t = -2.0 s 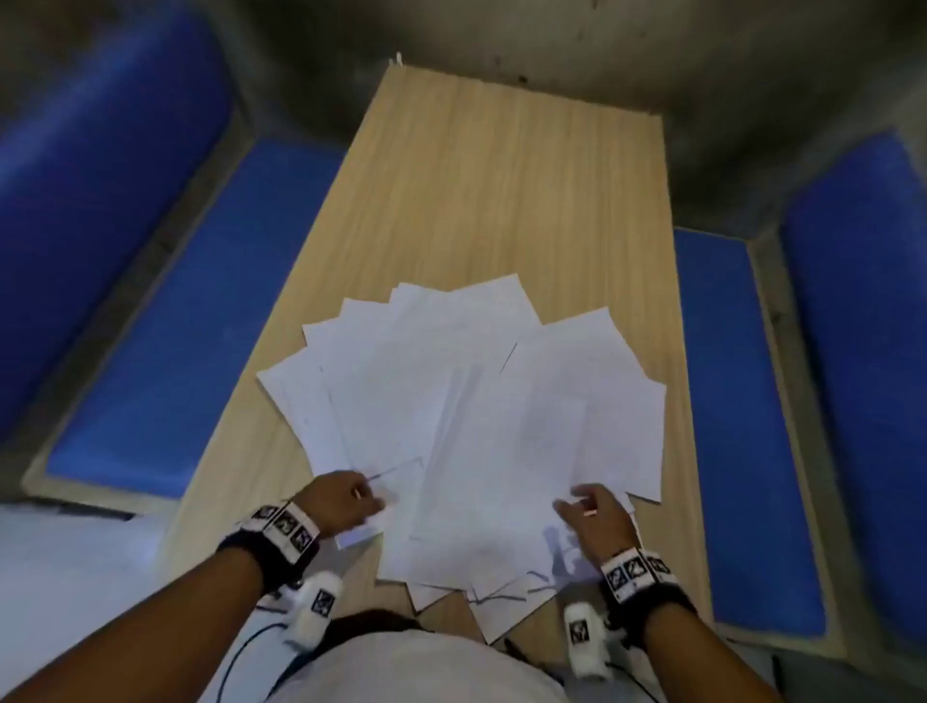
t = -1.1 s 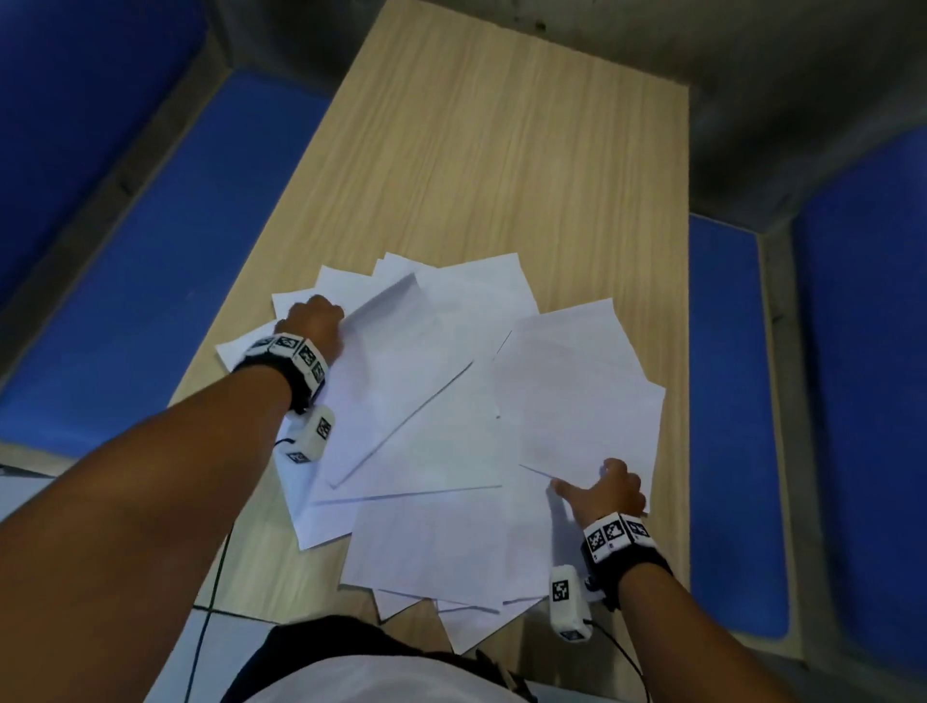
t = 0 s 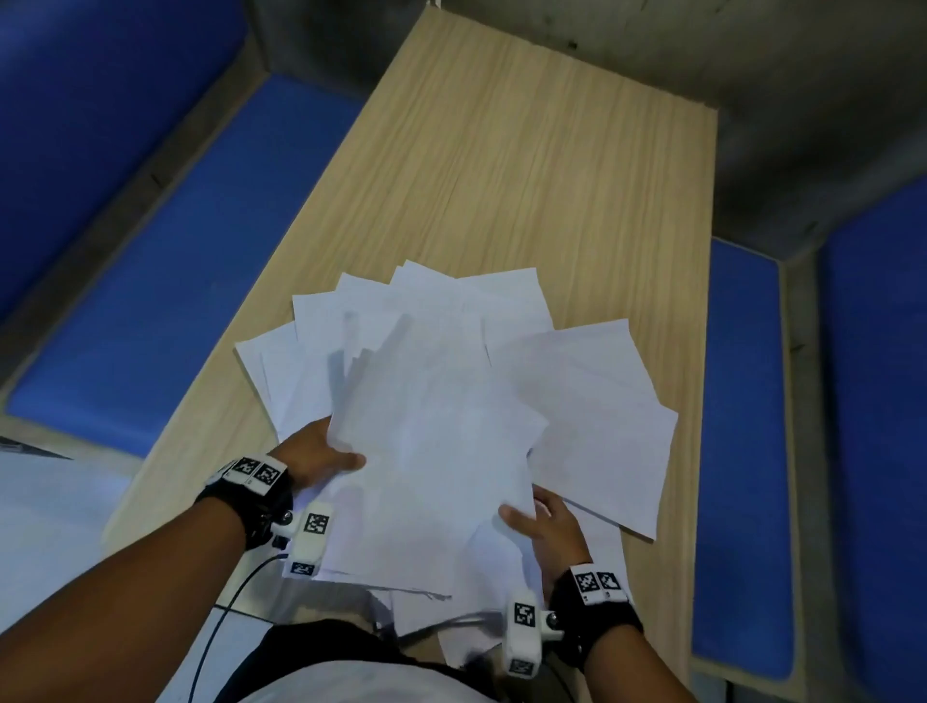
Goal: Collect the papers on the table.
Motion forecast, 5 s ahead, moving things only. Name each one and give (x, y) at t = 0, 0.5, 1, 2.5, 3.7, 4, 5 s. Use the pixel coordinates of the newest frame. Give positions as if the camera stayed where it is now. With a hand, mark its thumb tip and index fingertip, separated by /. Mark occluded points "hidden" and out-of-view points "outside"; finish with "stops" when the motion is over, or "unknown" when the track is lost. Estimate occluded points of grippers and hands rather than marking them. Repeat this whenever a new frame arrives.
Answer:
stack of white paper: (432, 457) (446, 514) (521, 359) (507, 463) (217, 358) (215, 355) (180, 388)
loose white paper sheets: (594, 420) (594, 420) (594, 420) (594, 420) (568, 438) (562, 440) (566, 473)
left hand: (366, 462)/(364, 436) (405, 551)/(397, 511) (431, 433)/(422, 402) (457, 452)/(453, 442) (242, 422)/(226, 407) (239, 419)/(218, 407) (205, 448)/(179, 430)
right hand: (498, 501)/(516, 497) (518, 495)/(500, 510) (553, 471)/(584, 442) (538, 472)/(533, 462) (588, 393)/(579, 350) (585, 405)/(586, 368) (621, 421)/(622, 413)

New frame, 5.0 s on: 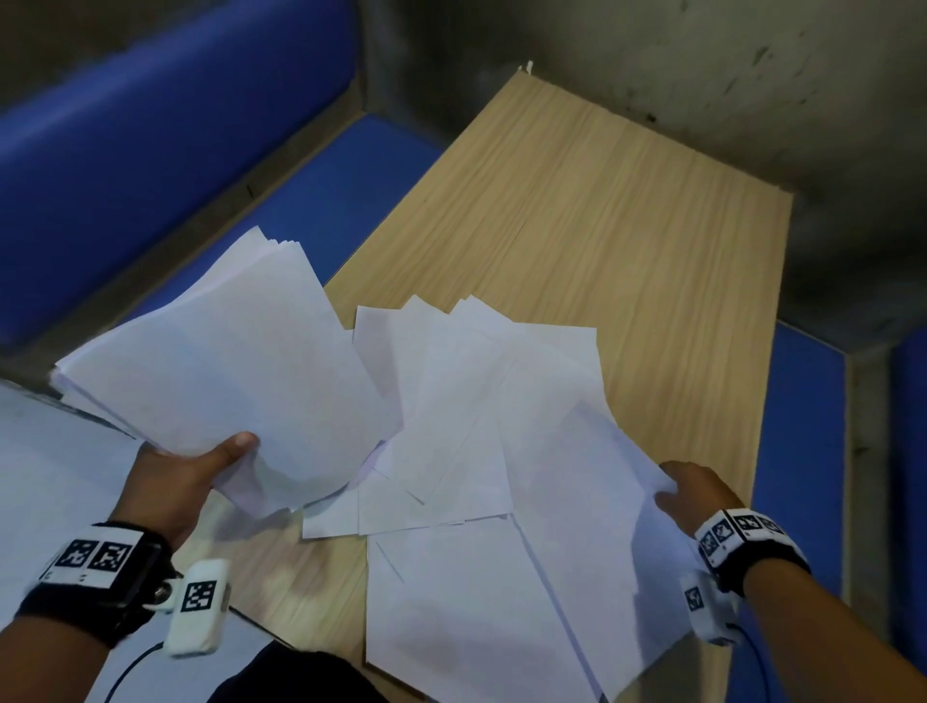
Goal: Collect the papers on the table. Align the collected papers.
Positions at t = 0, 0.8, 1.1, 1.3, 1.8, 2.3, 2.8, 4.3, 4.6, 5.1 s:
stack of white paper: (239, 374) (150, 374) (150, 384) (159, 381) (172, 378) (207, 383) (281, 399) (453, 522) (546, 456) (554, 426)
loose white paper sheets: (594, 536) (424, 418) (396, 417) (400, 408) (522, 510) (498, 550) (636, 560) (566, 431) stops
left hand: (247, 435)/(227, 414) (174, 429)/(153, 430) (173, 438)/(154, 432) (181, 430)/(159, 443) (192, 433)/(185, 447) (217, 443)/(198, 427) (300, 418)/(281, 395) (414, 541)/(401, 509) (438, 498)/(440, 460) (473, 465)/(459, 445)
right hand: (662, 490)/(664, 483) (462, 402)/(503, 407) (439, 429)/(498, 416) (459, 424)/(477, 420) (590, 473)/(586, 461) (543, 512)/(549, 484) (671, 513)/(667, 492) (489, 536)/(507, 520) (572, 528)/(597, 486) (555, 498)/(579, 471)

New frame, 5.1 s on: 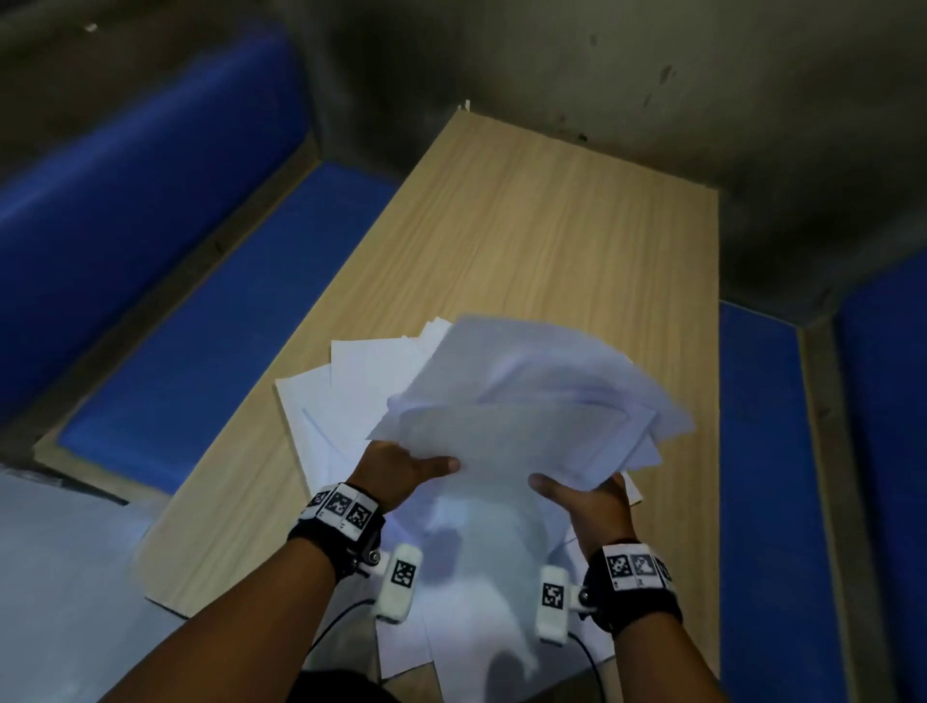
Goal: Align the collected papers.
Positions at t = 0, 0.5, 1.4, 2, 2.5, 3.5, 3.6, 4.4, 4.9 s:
stack of white paper: (521, 420) (517, 429) (533, 468) (525, 479) (523, 446) (514, 444) (513, 439) (514, 492) (496, 477)
left hand: (454, 466)/(438, 450) (467, 470)/(440, 438) (459, 480)/(462, 441) (459, 485)/(459, 440) (458, 458)/(464, 435) (431, 392)/(440, 388) (436, 388)/(439, 380) (457, 523)/(444, 489) (425, 493)/(423, 465)
right hand: (531, 485)/(550, 458) (547, 485)/(566, 474) (642, 456)/(638, 442) (589, 574)/(598, 467) (573, 466)/(587, 445) (602, 417)/(600, 422) (584, 420)/(591, 415) (535, 526)/(544, 495) (536, 494)/(539, 486)

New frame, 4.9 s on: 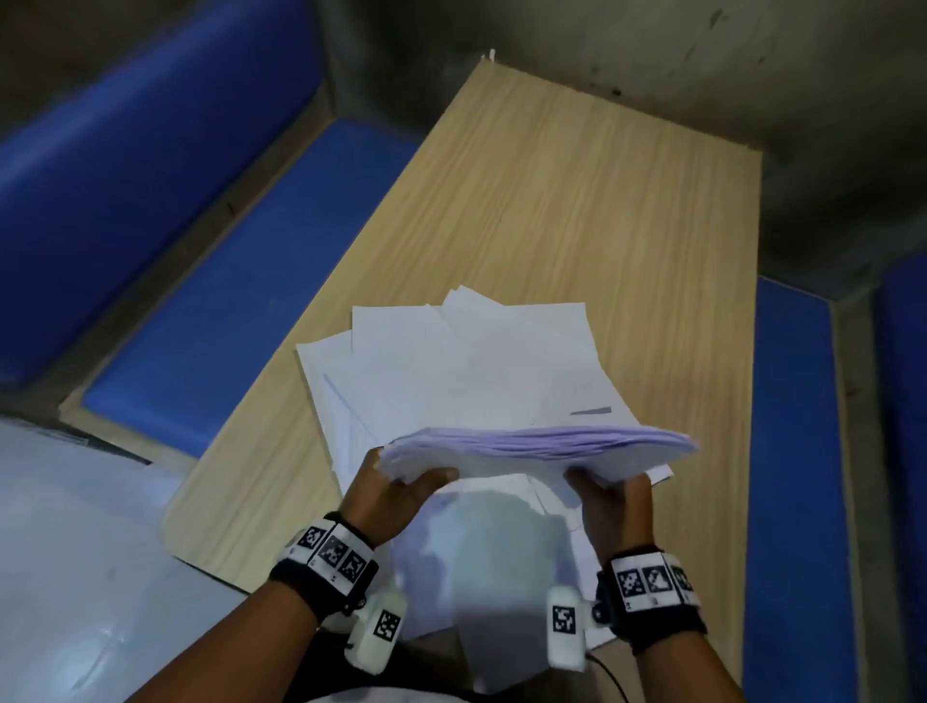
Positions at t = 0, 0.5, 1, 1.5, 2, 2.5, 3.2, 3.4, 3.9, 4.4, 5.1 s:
stack of white paper: (529, 454) (244, 359) (247, 388) (273, 386) (172, 402) (193, 396) (386, 406) (428, 475) (448, 484) (445, 489) (444, 466)
loose white paper sheets: (478, 370) (479, 397) (487, 384) (486, 380) (426, 392) (446, 392) (515, 422) (498, 457) (481, 462) (560, 375) (614, 509)
left hand: (455, 468)/(456, 441) (247, 420)/(216, 412) (243, 437)/(207, 446) (269, 426)/(239, 444) (175, 458)/(172, 463) (211, 434)/(203, 465) (363, 434)/(356, 425) (388, 482)/(391, 462) (404, 512)/(404, 465) (396, 517)/(395, 465) (389, 451)/(406, 470)
right hand: (568, 472)/(573, 464) (443, 407)/(483, 361) (521, 372)/(546, 331) (527, 357)/(534, 350) (452, 348)/(447, 318) (461, 332)/(462, 329) (564, 363)/(556, 341) (541, 404)/(537, 387) (519, 406)/(534, 394) (621, 346)/(629, 337) (497, 510)/(499, 487)

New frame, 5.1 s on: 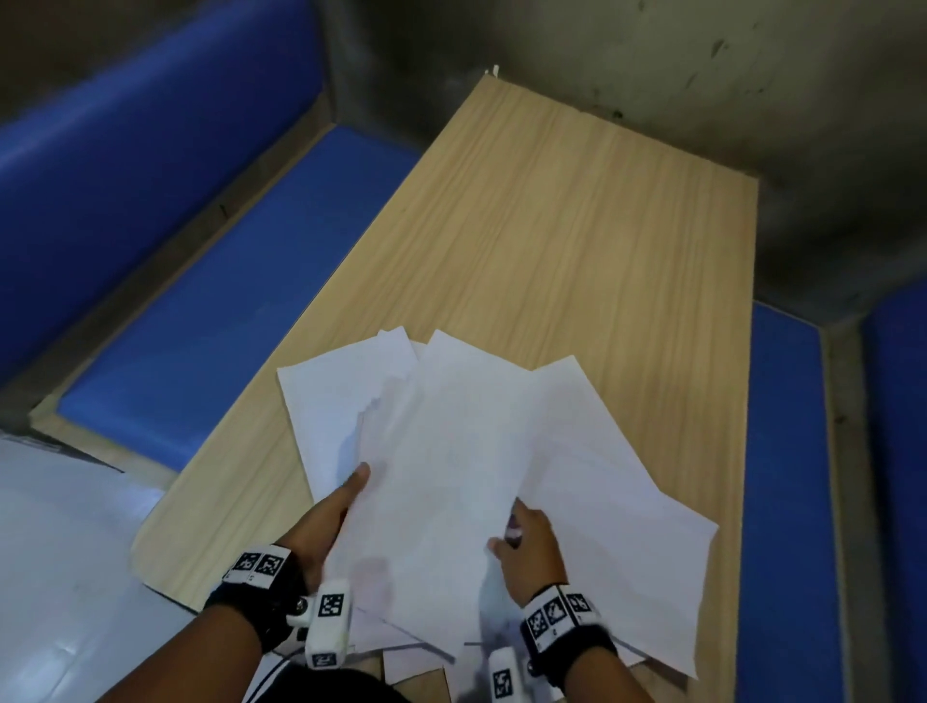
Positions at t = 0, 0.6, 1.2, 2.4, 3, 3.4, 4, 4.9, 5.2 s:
stack of white paper: (435, 493) (433, 498) (496, 496) (535, 489) (537, 473) (548, 497) (367, 381) (188, 430) (216, 440)
loose white paper sheets: (608, 544) (590, 534) (504, 430) (504, 430) (504, 430) (504, 430) (504, 430) (521, 503) (526, 598)
left hand: (378, 477)/(395, 496) (383, 515)/(377, 486) (428, 497)/(440, 503) (454, 407)/(454, 412) (475, 482)/(462, 425) (481, 502)/(475, 476) (329, 418)/(304, 403) (196, 485)/(188, 521) (218, 489)/(197, 532)
right hand: (488, 539)/(491, 516) (642, 508)/(649, 509) (553, 506)/(591, 471) (637, 462)/(633, 461) (615, 476)/(631, 448) (597, 518)/(597, 506) (584, 496)/(612, 469) (619, 468)/(619, 449) (565, 562)/(559, 548)

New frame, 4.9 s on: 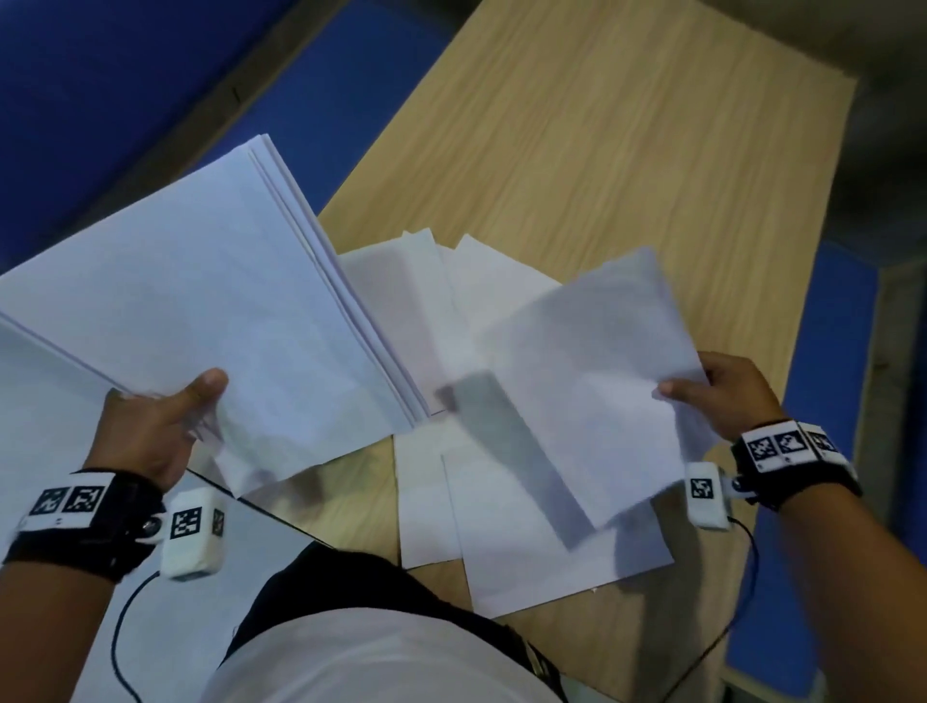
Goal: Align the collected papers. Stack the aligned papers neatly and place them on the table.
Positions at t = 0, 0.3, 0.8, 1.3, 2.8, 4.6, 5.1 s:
stack of white paper: (210, 312) (240, 325) (251, 338) (179, 322) (181, 340) (490, 420) (607, 370)
loose white paper sheets: (594, 384) (569, 489) (566, 506) (549, 469) (469, 415) (387, 319) (387, 319)
left hand: (221, 369)/(215, 404) (244, 372)/(225, 415) (250, 383)/(209, 425) (189, 375)/(164, 416) (183, 386)/(166, 421) (411, 344)/(422, 365) (523, 370)/(522, 332)
right hand: (658, 386)/(660, 368) (587, 475)/(583, 462) (570, 451)/(530, 427) (591, 421)/(595, 413) (504, 447)/(538, 410) (537, 422)/(561, 386) (667, 405)/(698, 385)

